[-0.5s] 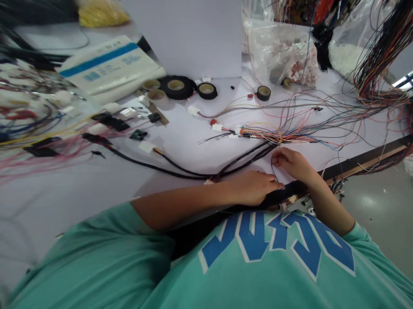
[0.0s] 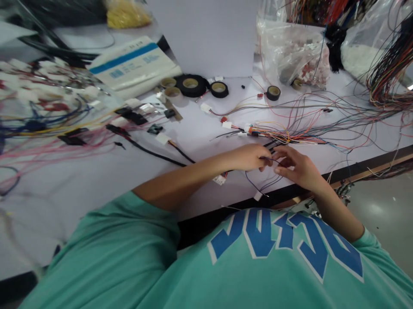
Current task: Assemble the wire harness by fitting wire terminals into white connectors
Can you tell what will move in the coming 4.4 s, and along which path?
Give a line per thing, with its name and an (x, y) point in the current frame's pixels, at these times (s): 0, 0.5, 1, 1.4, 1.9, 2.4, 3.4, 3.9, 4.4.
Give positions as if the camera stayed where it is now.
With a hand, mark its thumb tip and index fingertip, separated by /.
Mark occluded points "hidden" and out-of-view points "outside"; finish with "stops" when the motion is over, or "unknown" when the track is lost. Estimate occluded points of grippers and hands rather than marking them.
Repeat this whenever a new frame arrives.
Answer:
multicolored wire harness with white connectors: (281, 136) (281, 136) (273, 135) (269, 132) (270, 133) (269, 134) (272, 135) stops
thin blue wire with small white connector: (261, 178) (290, 176) (289, 179) (292, 171) stops
left hand: (267, 163)/(266, 171) (241, 137)/(238, 142) (254, 129)/(248, 137) (249, 133)/(251, 125) (257, 130)/(256, 132) (261, 129)/(256, 135) (266, 134)/(262, 131) stops
right hand: (277, 164)/(274, 152) (285, 154)/(285, 152) (261, 142)/(254, 124) (266, 127)/(268, 127) (272, 130)/(269, 136) (272, 132)/(272, 139) (277, 131)/(274, 137) (279, 134)/(276, 140) (279, 135)/(278, 142)

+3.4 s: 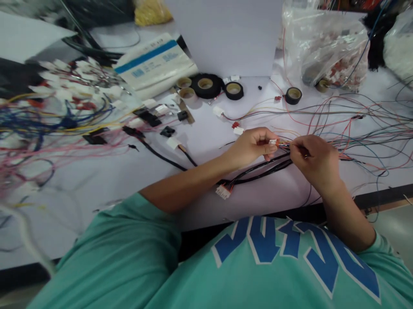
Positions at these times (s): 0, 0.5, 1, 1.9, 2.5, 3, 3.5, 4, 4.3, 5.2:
thin blue wire with small white connector: (310, 194) (310, 193) (310, 194) (311, 195) (311, 195) (310, 196) (310, 190) (311, 188) (311, 183) (265, 175)
left hand: (282, 149)/(278, 143) (282, 150)/(279, 145) (282, 151)/(277, 145) (281, 155)/(281, 148) (283, 156)/(281, 152) (283, 157)/(280, 155) (281, 152)/(277, 151) (265, 140)/(267, 138) (264, 140)/(265, 136) (264, 143)/(265, 136)
right hand: (295, 147)/(291, 153) (297, 149)/(293, 155) (297, 150)/(294, 156) (293, 155)/(295, 162) (288, 155)/(292, 162) (284, 154)/(286, 163) (288, 150)/(287, 157) (323, 205)/(307, 201) (293, 216)/(287, 214) (253, 175)/(250, 176)

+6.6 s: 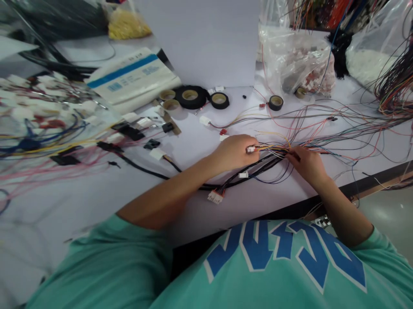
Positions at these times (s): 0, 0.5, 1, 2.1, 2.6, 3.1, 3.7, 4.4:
left hand: (256, 152)/(255, 155) (253, 158)/(259, 148) (248, 165)/(247, 160) (250, 173)/(252, 169) (250, 158)/(255, 151) (250, 149)/(256, 146) (247, 152)/(255, 144) (265, 142)/(264, 144)
right hand: (287, 157)/(288, 157) (260, 156)/(252, 139) (260, 159)/(257, 158) (280, 148)/(282, 152) (301, 143)/(297, 145) (292, 150)/(291, 154) (292, 144)/(290, 147) (296, 153)/(294, 156)

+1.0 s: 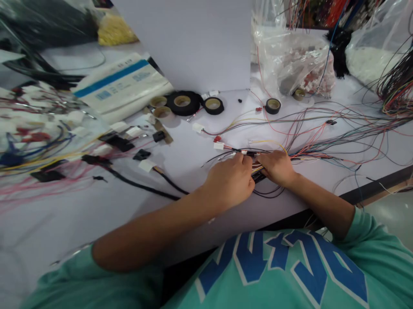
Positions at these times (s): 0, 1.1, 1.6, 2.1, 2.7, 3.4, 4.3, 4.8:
left hand: (244, 174)/(244, 168) (247, 182)/(249, 177) (247, 166)/(252, 158) (246, 157)/(253, 153) (243, 160)/(252, 150) (261, 151)/(260, 151) (254, 182)/(258, 185) (250, 184)/(248, 187)
right hand: (258, 165)/(255, 164) (278, 154)/(280, 158) (300, 148)/(296, 150) (292, 156)/(291, 159) (291, 149)/(290, 151) (296, 159)/(293, 162) (291, 176)/(285, 170) (300, 160)/(290, 163)

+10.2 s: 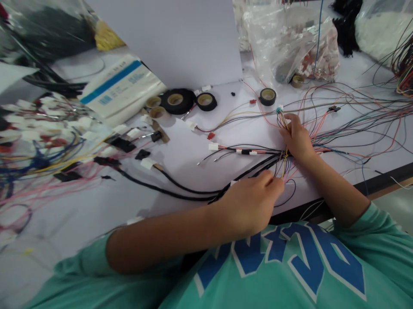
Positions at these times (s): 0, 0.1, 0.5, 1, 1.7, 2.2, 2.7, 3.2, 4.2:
multicolored wire harness with white connectors: (284, 154) (284, 155) (279, 149) (277, 150) (276, 151) (277, 151) (278, 151) (279, 150) (292, 141)
left hand: (264, 195)/(275, 192) (258, 187)/(270, 185) (248, 157)/(262, 151) (257, 149)/(253, 148) (253, 152)/(260, 139) (257, 148)/(259, 143) (254, 150)/(259, 147) (250, 142)/(258, 140) (292, 139)/(293, 139)
right hand: (279, 131)/(280, 120) (277, 131)/(280, 119) (254, 163)/(250, 140) (260, 148)/(267, 158) (258, 156)/(266, 166) (258, 157)/(266, 170) (256, 160)/(265, 170) (260, 149)/(263, 162) (287, 130)/(280, 131)

